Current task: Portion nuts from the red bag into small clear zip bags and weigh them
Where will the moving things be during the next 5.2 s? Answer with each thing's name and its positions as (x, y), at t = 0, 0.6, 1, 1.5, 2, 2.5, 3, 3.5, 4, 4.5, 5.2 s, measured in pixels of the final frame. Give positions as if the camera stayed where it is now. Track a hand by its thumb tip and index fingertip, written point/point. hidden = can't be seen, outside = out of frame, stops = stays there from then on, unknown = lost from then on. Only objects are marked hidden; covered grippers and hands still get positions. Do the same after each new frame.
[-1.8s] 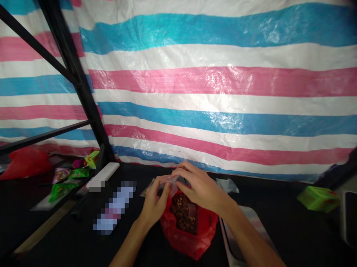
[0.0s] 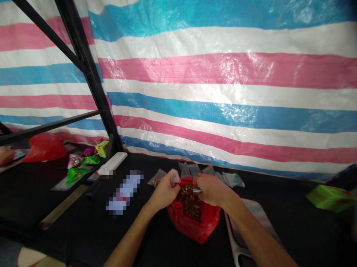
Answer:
small clear zip bag: (175, 177) (172, 173) (169, 175) (179, 180) (182, 179) (181, 182) (181, 184) (182, 179) (172, 183) (170, 177) (175, 192)
small clear scoop cup: (196, 190) (190, 191) (187, 188) (191, 178) (189, 176) (189, 181) (189, 181) (196, 175) (201, 185) (202, 190) (204, 196)
red plastic bag of nuts: (194, 210) (194, 208) (194, 207) (194, 207) (194, 207) (194, 207) (194, 207) (194, 207) (194, 207) (194, 207) (203, 198)
left hand: (176, 185)/(179, 182) (181, 176)/(179, 175) (176, 173)/(176, 171) (184, 180)/(187, 176) (187, 183)/(189, 169) (192, 187)/(188, 173) (194, 189)/(190, 176) (189, 181)/(190, 176) (176, 174)/(180, 171) (181, 175)/(176, 181) (183, 193)/(182, 190)
right hand: (202, 192)/(196, 187) (193, 195)/(188, 190) (193, 192)/(187, 188) (195, 181)/(192, 176) (191, 180)/(186, 173) (194, 182)/(184, 183) (195, 180)/(188, 184) (201, 174)/(191, 173) (206, 191)/(197, 187) unknown

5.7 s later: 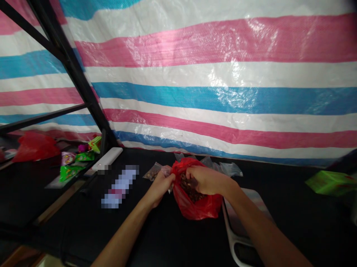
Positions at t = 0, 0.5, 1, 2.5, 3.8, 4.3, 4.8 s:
small clear zip bag: (167, 178) (167, 179) (172, 174) (170, 182) (171, 184) (173, 176) (177, 176)
small clear scoop cup: (192, 182) (187, 181) (191, 169) (192, 178) (188, 184) (191, 174) (188, 175)
left hand: (177, 178)/(176, 177) (177, 172)/(176, 173) (179, 172)/(176, 170) (184, 182)/(185, 170) (184, 178)/(182, 169) (180, 175)/(175, 158) (184, 181)/(181, 160)
right hand: (198, 187)/(190, 184) (190, 186)/(186, 180) (192, 176)/(186, 169) (198, 182)/(193, 177) (196, 192)/(188, 185) (196, 184)/(192, 175) (191, 182)/(185, 177)

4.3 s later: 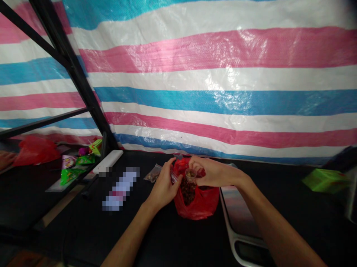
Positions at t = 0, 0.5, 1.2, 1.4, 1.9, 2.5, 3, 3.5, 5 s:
small clear zip bag: (174, 177) (178, 178) (177, 181) (176, 179) (176, 189) (173, 193) (172, 190) (170, 179) (176, 178)
small clear scoop cup: (192, 175) (188, 176) (181, 176) (183, 173) (191, 186) (192, 189) (189, 182) (189, 178) (194, 172)
left hand: (181, 176)/(176, 159) (185, 182)/(182, 161) (186, 180)/(182, 178) (186, 176)/(181, 180) (184, 188)/(178, 191) (181, 180)/(179, 183) (179, 175)/(175, 179) (179, 172)/(176, 176) (184, 177)/(183, 176)
right hand: (196, 184)/(192, 175) (191, 183)/(185, 178) (184, 179)/(177, 174) (190, 174)/(181, 172) (199, 190)/(191, 186) (197, 194)/(192, 188) (197, 186)/(188, 182) (194, 184)/(189, 178) (200, 178)/(194, 173)

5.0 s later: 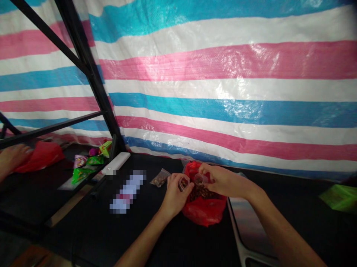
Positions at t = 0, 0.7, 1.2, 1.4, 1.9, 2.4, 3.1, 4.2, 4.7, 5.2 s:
small clear zip bag: (183, 184) (185, 188) (188, 189) (188, 188) (185, 187) (185, 183) (186, 186) (196, 191) (257, 225) (260, 226)
small clear scoop cup: (201, 179) (201, 183) (201, 186) stops
left hand: (191, 183)/(189, 182) (199, 191)/(192, 175) (186, 193)/(191, 188) (185, 189)/(188, 189) (185, 189)/(187, 189) (190, 185)/(191, 186) (194, 187)/(194, 178) (201, 201)/(196, 177) (204, 215)/(211, 210) (209, 209)/(219, 206)
right hand: (208, 186)/(202, 180) (194, 184)/(192, 188) (215, 179)/(210, 177) unknown

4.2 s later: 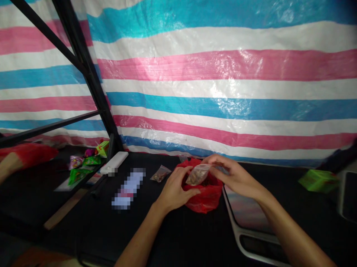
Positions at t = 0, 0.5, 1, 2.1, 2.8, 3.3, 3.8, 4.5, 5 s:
small clear zip bag: (197, 176) (248, 204) (251, 204) (247, 200) (209, 184) (251, 193) (250, 207) (250, 207) (248, 204)
left hand: (199, 190)/(194, 169) (203, 202)/(209, 197) (207, 196)/(216, 192) (174, 166)/(179, 170) (173, 165)/(177, 169) (173, 165)/(177, 170) (183, 172)/(186, 176) (186, 175)/(191, 178) (188, 176)/(193, 180)
right hand: (210, 168)/(207, 169) (241, 185)/(235, 183) (272, 176)/(265, 175) (241, 205)/(242, 187) (204, 186)/(203, 180) (240, 191)/(242, 186) (302, 194)/(290, 192) (310, 200)/(298, 199) (255, 205)/(250, 189)

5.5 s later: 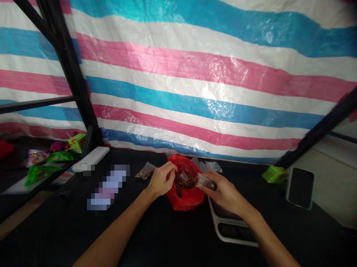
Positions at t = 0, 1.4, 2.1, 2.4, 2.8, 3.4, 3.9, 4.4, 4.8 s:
small clear zip bag: hidden (228, 195) (228, 195) (228, 195) (225, 190) (188, 174) (183, 179) stops
left hand: (174, 170)/(178, 173) (173, 170)/(177, 173) (170, 168)/(174, 171) (169, 168)/(173, 171) (171, 169)/(175, 173) (181, 175)/(184, 173) (183, 173)/(185, 174) (181, 168)/(181, 174) (180, 167)/(181, 175)

